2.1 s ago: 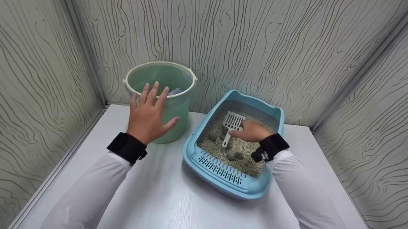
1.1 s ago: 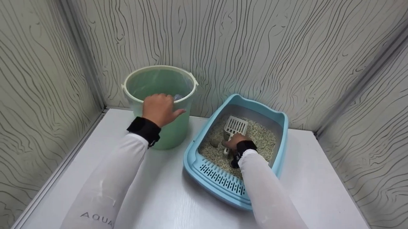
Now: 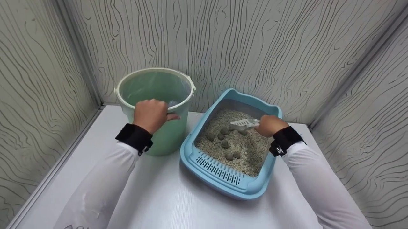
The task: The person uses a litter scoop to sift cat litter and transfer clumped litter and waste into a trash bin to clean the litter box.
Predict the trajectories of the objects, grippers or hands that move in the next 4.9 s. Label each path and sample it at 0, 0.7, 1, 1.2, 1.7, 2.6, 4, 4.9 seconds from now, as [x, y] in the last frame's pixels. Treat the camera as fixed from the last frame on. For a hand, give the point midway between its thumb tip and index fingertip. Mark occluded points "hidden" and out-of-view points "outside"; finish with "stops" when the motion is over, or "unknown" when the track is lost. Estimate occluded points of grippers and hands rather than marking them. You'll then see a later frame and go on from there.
white slotted litter scoop: [244, 123] [242, 138] [241, 134] [241, 131] [243, 126] [246, 116] [240, 116] [245, 117]
gray litter clump: [243, 132] [243, 132] [243, 132] [240, 124] [241, 121] [243, 115] stops
right hand: [263, 135] [258, 146] [254, 145] [251, 142] unknown

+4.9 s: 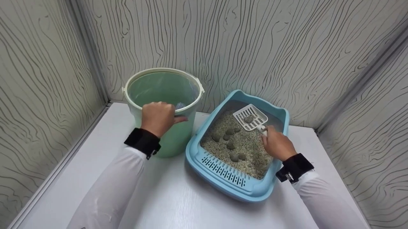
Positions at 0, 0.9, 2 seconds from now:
white slotted litter scoop: [251, 119] [251, 118] [239, 84]
gray litter clump: [249, 119] [247, 117] [235, 84]
right hand: [268, 138] [268, 135] [259, 105]

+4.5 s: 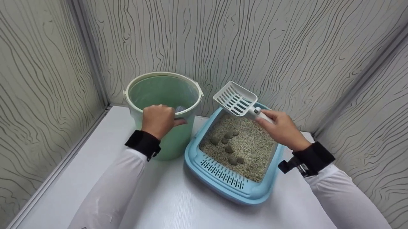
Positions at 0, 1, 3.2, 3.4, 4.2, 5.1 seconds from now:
white slotted litter scoop: hidden [248, 140] [243, 118] [248, 115] [254, 115] [249, 119]
gray litter clump: [235, 133] [235, 133] [242, 118] [245, 115] [250, 114] [244, 118]

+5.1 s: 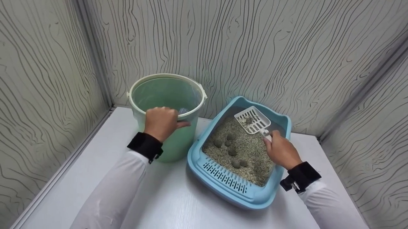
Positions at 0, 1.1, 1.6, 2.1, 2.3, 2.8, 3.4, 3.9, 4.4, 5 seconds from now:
white slotted litter scoop: [253, 122] [249, 124] [249, 125] [248, 126] [249, 125] [248, 124] [246, 125] [246, 127] [246, 126] [235, 98]
gray litter clump: [248, 121] [244, 125] [243, 125] [246, 124] [251, 127] [251, 123] hidden hidden hidden [227, 102]
right hand: [272, 143] [270, 144] [269, 145] [269, 148] [269, 148] [269, 146] [269, 146] [266, 146] [267, 143] [257, 119]

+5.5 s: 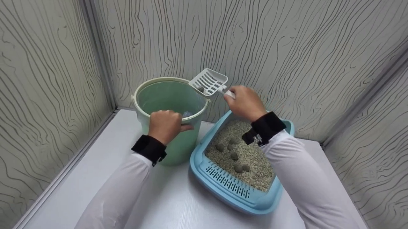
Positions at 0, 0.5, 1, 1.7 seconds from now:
white slotted litter scoop: [209, 83] [183, 87] [187, 90] [201, 89]
gray litter clump: [201, 88] [184, 94] hidden hidden
right hand: [229, 101] [208, 99] [211, 103] [224, 110]

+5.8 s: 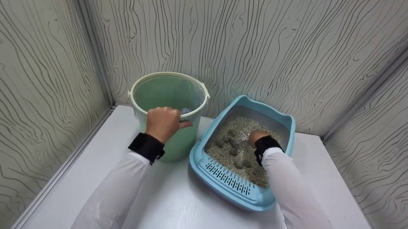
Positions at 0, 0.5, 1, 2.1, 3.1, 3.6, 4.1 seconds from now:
white slotted litter scoop: [241, 137] [235, 133] [240, 130] [260, 119] [253, 127] [248, 131] [251, 128]
gray litter clump: [233, 132] [233, 129] [236, 127] [263, 121] [250, 131] [251, 132] [251, 126]
right hand: [257, 150] [249, 149] [252, 145] [276, 143] [271, 150] [269, 153] [270, 148]

